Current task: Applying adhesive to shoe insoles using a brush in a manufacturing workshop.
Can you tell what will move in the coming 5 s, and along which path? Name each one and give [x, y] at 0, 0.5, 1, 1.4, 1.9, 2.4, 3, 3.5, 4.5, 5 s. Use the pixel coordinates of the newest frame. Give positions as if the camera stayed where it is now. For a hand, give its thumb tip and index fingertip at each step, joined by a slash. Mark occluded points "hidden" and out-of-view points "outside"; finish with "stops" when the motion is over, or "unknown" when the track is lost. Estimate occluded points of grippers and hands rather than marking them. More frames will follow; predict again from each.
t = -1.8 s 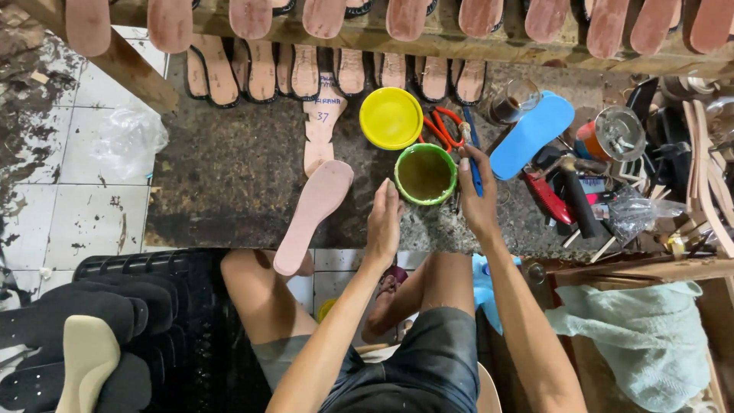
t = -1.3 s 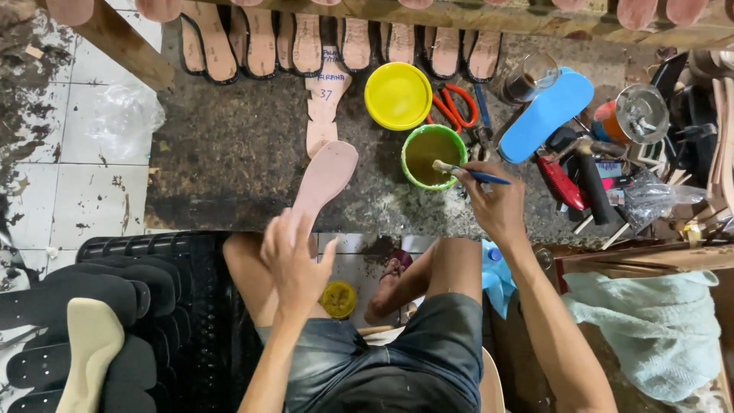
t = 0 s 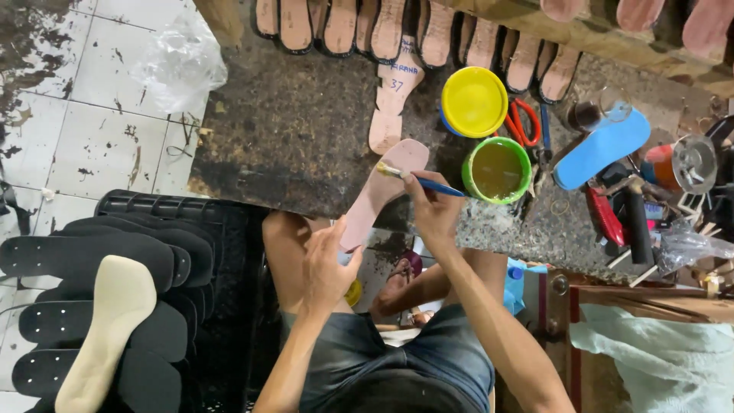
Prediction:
blue-handled glue brush: [421, 181] [418, 164] [439, 176] [407, 240] [415, 194] [425, 149] [367, 253] [392, 244] [373, 249] [384, 247]
left hand: [361, 248]/[346, 220] [361, 244]/[359, 227] [361, 242]/[358, 225] [359, 242]/[354, 219] [356, 248]/[341, 213] [357, 245]/[336, 211] [383, 181]/[376, 131] stops
right hand: [404, 175]/[411, 174] [406, 156]/[406, 155] [423, 174]/[425, 175] [391, 235]/[389, 231] [393, 195]/[394, 193] [406, 148]/[408, 150] [352, 255]/[351, 251] [387, 246]/[382, 237] [367, 262]/[364, 239] [370, 248]/[369, 242]

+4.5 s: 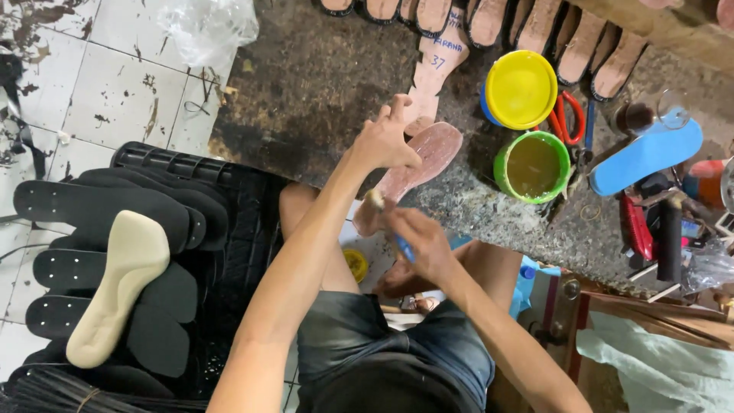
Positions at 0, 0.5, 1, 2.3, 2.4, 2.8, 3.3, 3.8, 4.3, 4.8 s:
blue-handled glue brush: [395, 232] [407, 232] [457, 167] [439, 192] [465, 160] [456, 190] [471, 168] [419, 224] [523, 243] [517, 255]
pink insole: [409, 174] [409, 172] [411, 171] [394, 182] [393, 186] [387, 186] [389, 186] [385, 189] [422, 132] hidden
left hand: [413, 164]/[408, 108] [413, 167]/[408, 107] [389, 222]/[365, 181] [349, 235]/[340, 200] [349, 236]/[340, 202] [342, 237]/[332, 201] [338, 237]/[331, 203] [340, 243]/[336, 206] [283, 272]/[265, 195] unknown
right hand: [387, 245]/[385, 220] [392, 231]/[392, 225] [444, 165]/[444, 162] [428, 193]/[428, 190] [456, 157]/[457, 155] [449, 182]/[441, 171] [457, 164]/[459, 161] [412, 215]/[411, 211] [509, 236]/[506, 227] [502, 253]/[497, 244]

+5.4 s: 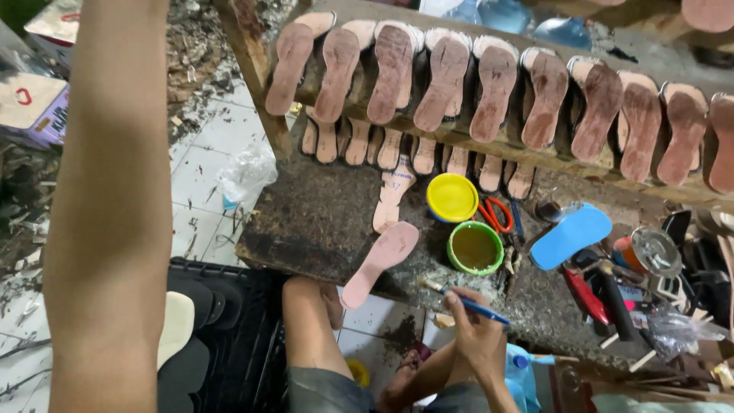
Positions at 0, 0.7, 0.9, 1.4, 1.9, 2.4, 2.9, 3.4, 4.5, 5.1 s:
blue-handled glue brush: [466, 302] [504, 263] [516, 276] [407, 243] [394, 249] [425, 253] [402, 293] [398, 269] [378, 309] [366, 325]
left hand: [295, 65]/[291, 45] [365, 306]/[354, 275] [363, 303]/[353, 275] [361, 301]/[352, 278] [359, 301]/[349, 274] [360, 299]/[348, 272] [360, 299]/[348, 271] [357, 303]/[344, 270] [382, 256]/[378, 217] [382, 256]/[377, 216]
right hand: [451, 298]/[451, 292] [495, 254]/[493, 258] [511, 269]/[506, 277] [396, 241]/[396, 239] [392, 247]/[388, 242] [411, 254]/[410, 249] [394, 300]/[401, 276] [383, 265]/[382, 263] [374, 320]/[371, 301] [360, 322]/[359, 319]

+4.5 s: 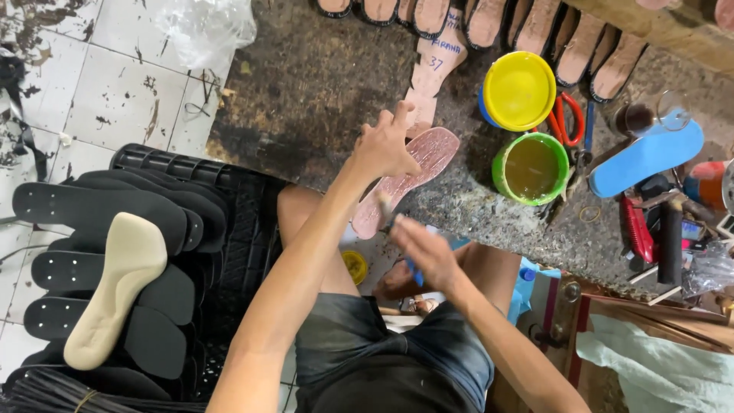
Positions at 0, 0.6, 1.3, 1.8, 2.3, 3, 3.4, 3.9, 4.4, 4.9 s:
blue-handled glue brush: [401, 243] [389, 266] [404, 219] [373, 292] [425, 185] [483, 162] [471, 168] [448, 192] [525, 248] [528, 277]
pink insole: [406, 179] [405, 177] [405, 179] [405, 180] [403, 183] [405, 180] [405, 181] [389, 195] [384, 205] hidden
left hand: [410, 172]/[410, 114] [410, 172]/[409, 114] [411, 173]/[409, 114] [410, 171]/[408, 113] [360, 175]/[346, 150] [380, 239]/[369, 199] [375, 237]/[368, 205] [347, 237]/[338, 210] [341, 258]/[344, 219] unknown
right hand: [396, 255]/[394, 232] [381, 263]/[379, 257] [380, 238]/[382, 228] [369, 287]/[361, 278] [411, 190]/[410, 182] [465, 157]/[468, 153] [457, 164]/[457, 162] [436, 187]/[432, 187] [515, 236]/[509, 236] [512, 271]/[508, 261]

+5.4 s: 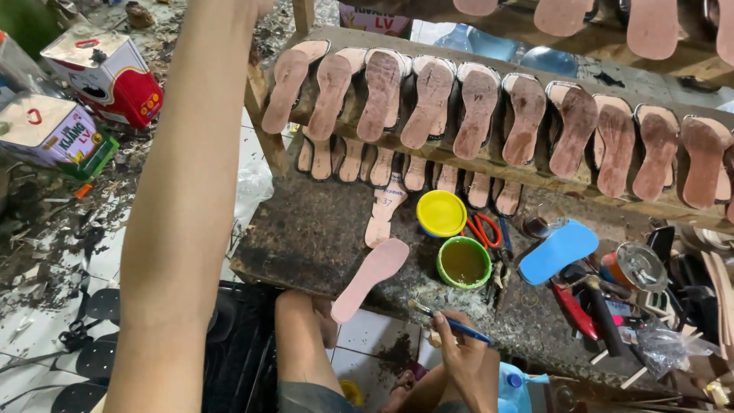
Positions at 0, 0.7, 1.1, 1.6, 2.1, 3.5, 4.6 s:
blue-handled glue brush: [452, 324] [497, 269] [501, 293] [428, 274] [393, 274] [416, 257] [378, 279]
left hand: outside [356, 320]/[346, 286] [350, 317]/[348, 283] [352, 325]/[340, 289] [346, 324]/[336, 293] [348, 330]/[334, 293] [343, 324]/[331, 290]
right hand: [439, 317]/[433, 319] [487, 258]/[488, 258] [493, 283]/[491, 285] [416, 267]/[419, 267] [381, 272]/[379, 272] [405, 254]/[408, 253] [362, 282]/[364, 280]

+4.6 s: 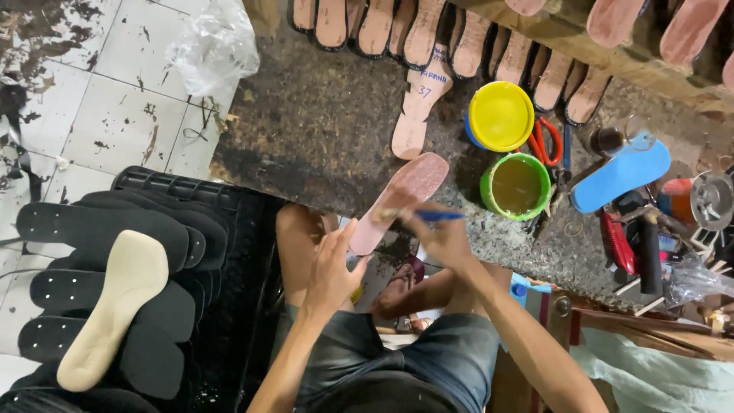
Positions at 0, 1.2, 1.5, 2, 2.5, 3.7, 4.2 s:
blue-handled glue brush: [421, 215] [385, 282] [387, 296] [410, 251] [389, 260] [395, 237] [458, 173]
left hand: [367, 259]/[354, 220] [403, 198]/[399, 143] [401, 196]/[398, 142] [402, 198]/[397, 143] [401, 198]/[398, 144] [379, 265]/[356, 223] [372, 258]/[357, 222]
right hand: [399, 216]/[402, 214] [382, 287]/[377, 262] [382, 294]/[378, 285] [396, 250]/[396, 245] [376, 262]/[376, 258] [388, 239]/[383, 234] [447, 171]/[444, 167]

